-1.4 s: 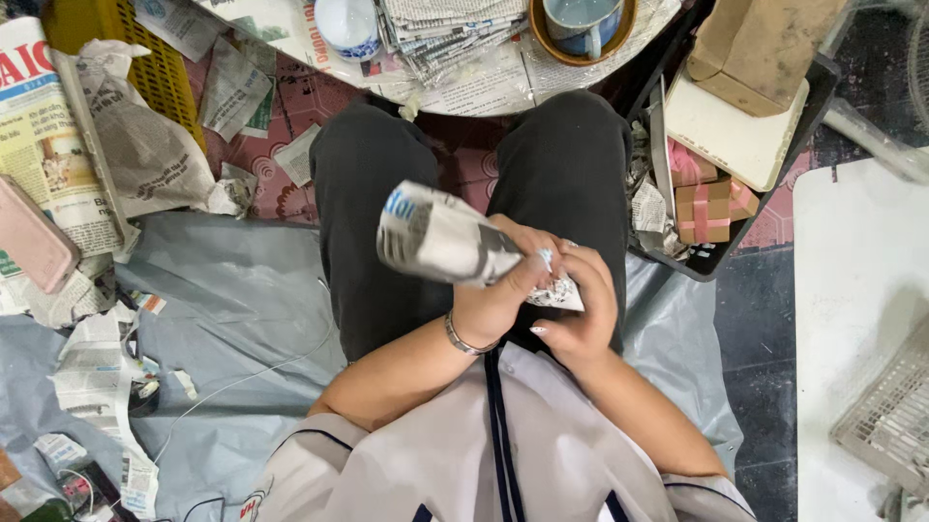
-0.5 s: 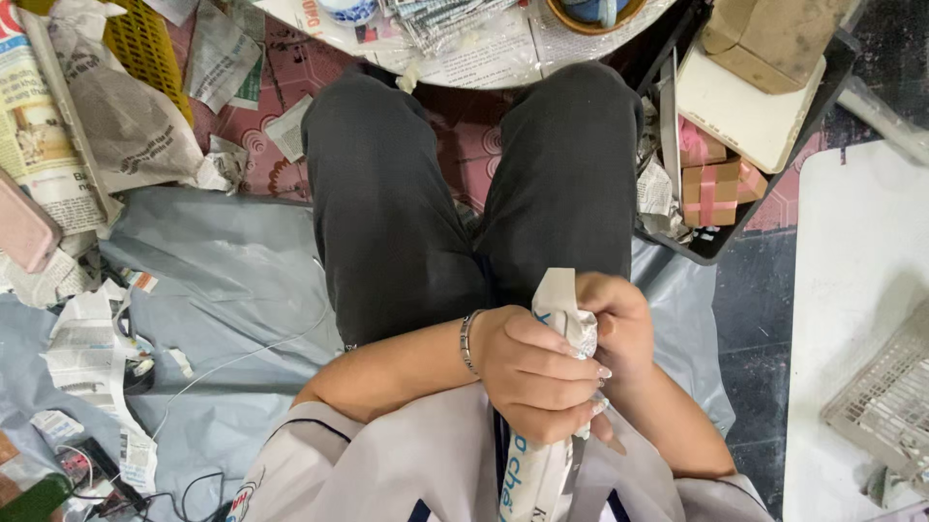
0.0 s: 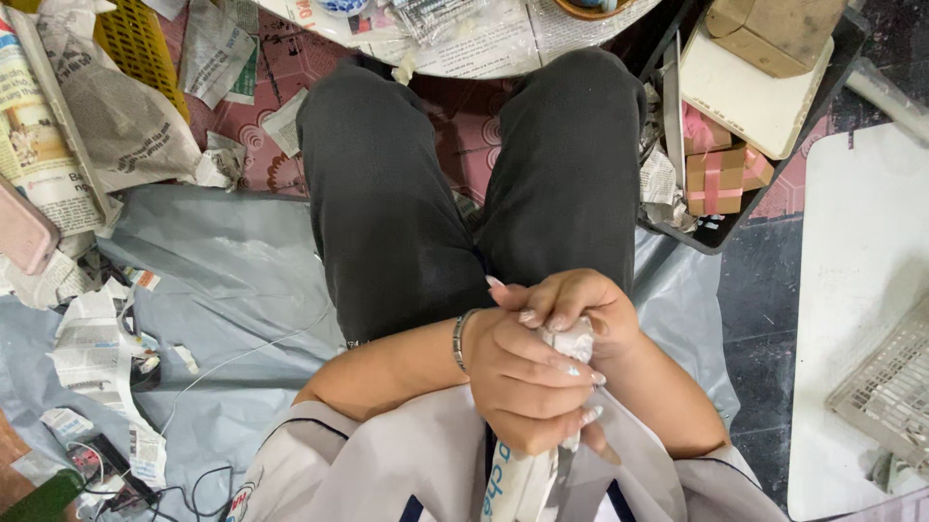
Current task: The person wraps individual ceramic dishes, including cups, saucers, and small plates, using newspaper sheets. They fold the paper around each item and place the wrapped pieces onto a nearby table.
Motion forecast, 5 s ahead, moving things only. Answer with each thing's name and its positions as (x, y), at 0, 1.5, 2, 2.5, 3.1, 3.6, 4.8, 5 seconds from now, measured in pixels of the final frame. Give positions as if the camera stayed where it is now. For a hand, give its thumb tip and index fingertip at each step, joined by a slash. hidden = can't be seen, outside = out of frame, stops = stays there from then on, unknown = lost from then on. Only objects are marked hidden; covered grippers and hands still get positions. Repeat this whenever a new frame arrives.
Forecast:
newspaper-wrapped bundle with blue lettering: (549, 399) (574, 229) (579, 235) (580, 234) (587, 236) (580, 229) (581, 220) (580, 233)
left hand: (603, 419)/(581, 421) (587, 227)/(581, 217) (589, 238)/(581, 222) (590, 235)/(580, 223) (594, 238)/(588, 221) (593, 229)/(581, 218) (595, 229)/(584, 204) (590, 279)/(566, 202)
right hand: (597, 330)/(562, 328) (575, 260)/(583, 245) (574, 255)/(627, 226) (575, 245)/(581, 243) (580, 268)/(601, 238) (547, 249)/(585, 239) (565, 208)/(579, 197) (620, 192)/(614, 204)

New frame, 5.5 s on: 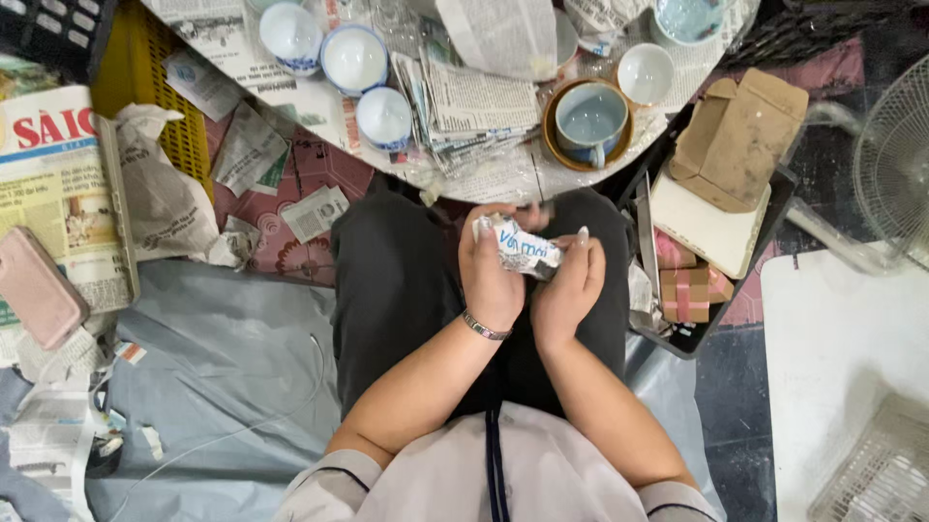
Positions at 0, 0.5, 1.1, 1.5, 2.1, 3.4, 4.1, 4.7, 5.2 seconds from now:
newspaper-wrapped bundle with blue lettering: (523, 246) (511, 222) (580, 239) (569, 244) (588, 244) (687, 181) outside outside outside
small gray folded newspaper sheet: (498, 35) (498, 35) (498, 35) (498, 35) (498, 35) (509, 76) (508, 75) (511, 84) (515, 95)
left hand: (486, 225)/(507, 213) (456, 190)/(449, 158) (568, 260)/(566, 214) (549, 258)/(548, 234) (569, 282)/(579, 248) (513, 122)/(524, 83) (514, 131)/(505, 125) (519, 132)/(506, 122) (523, 133)/(507, 121)
right hand: (585, 238)/(563, 250) (570, 219)/(548, 233) (621, 204)/(608, 227) (583, 206)/(579, 209) (560, 241)/(568, 234) (652, 157)/(668, 150) (521, 20)/outside outside (498, 9)/outside

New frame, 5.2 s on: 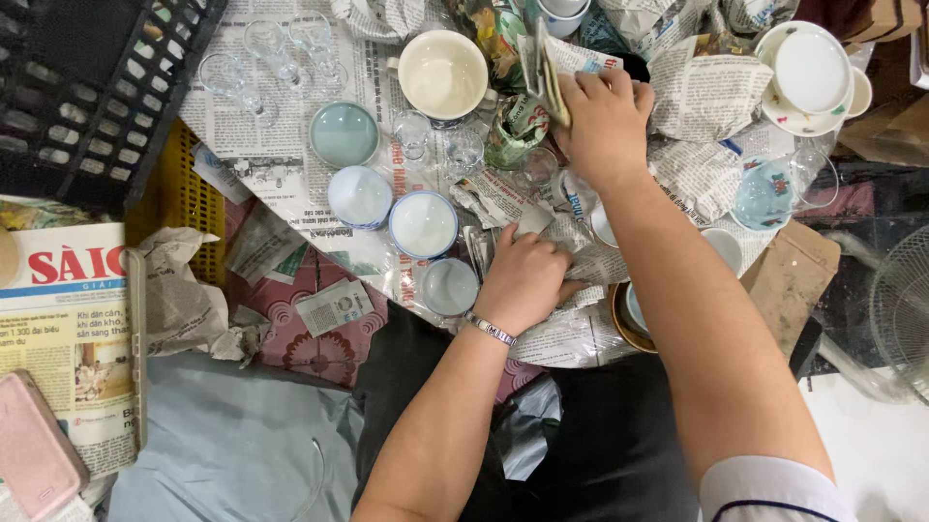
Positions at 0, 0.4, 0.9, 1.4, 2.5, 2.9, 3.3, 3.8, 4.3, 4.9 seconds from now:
newspaper sheet with green and yellow patches: (555, 84) (615, 59) (639, 218) (573, 236) (584, 265) (554, 263) (605, 436) outside outside (619, 434)
folded newspaper sheet with blue stripe: (588, 61) (581, 49) (629, 138) (530, 201) stops
small gray folded newspaper sheet: (581, 258) (583, 260) (589, 269) (547, 318) stops
left hand: (580, 289)/(561, 268) (578, 287)/(563, 270) (570, 241)/(564, 212) (498, 201)/(486, 192) (567, 276)/(536, 285) (530, 252)/(505, 273) (557, 424)/(546, 422) (572, 498)/(542, 506) outside (675, 488)/(681, 440)
right hand: (562, 131)/(563, 82) (597, 88)/(603, 79) (645, 211)/(650, 185) (565, 270)/(569, 227) (563, 314)/(588, 264) (659, 293)/(631, 272) (631, 409)/(658, 388) (771, 488)/(774, 482) (701, 446)/(699, 429) outside

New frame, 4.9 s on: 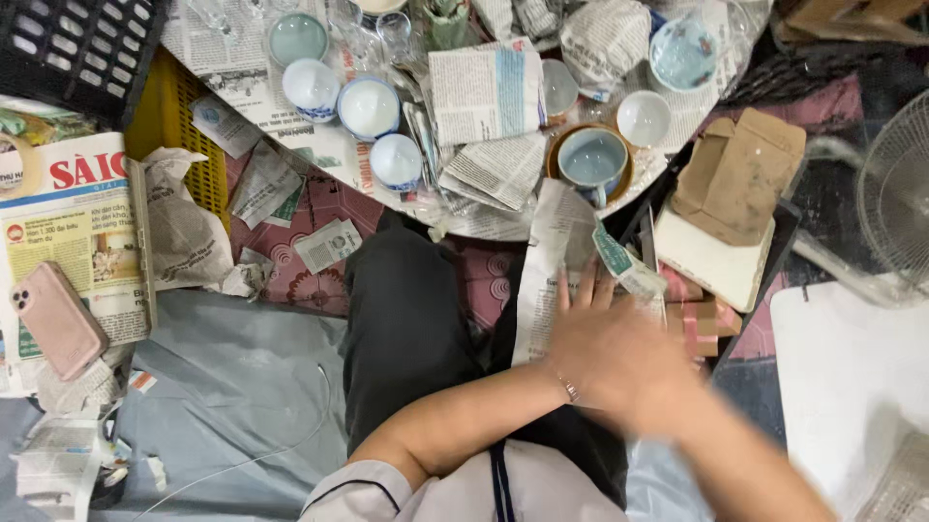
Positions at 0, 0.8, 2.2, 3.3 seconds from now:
newspaper sheet with green and yellow patches: (581, 276) (566, 301) (566, 258) (572, 325)
small clear glass: (350, 29) (350, 29) (607, 349) (344, 6)
left hand: (645, 334)/(643, 284) (385, 66)/(373, 18) (588, 359)/(623, 344) (365, 5)/outside
right hand: (579, 370)/(557, 339) (582, 364)/(590, 319) (570, 346)/(581, 298) (574, 357)/(578, 332)

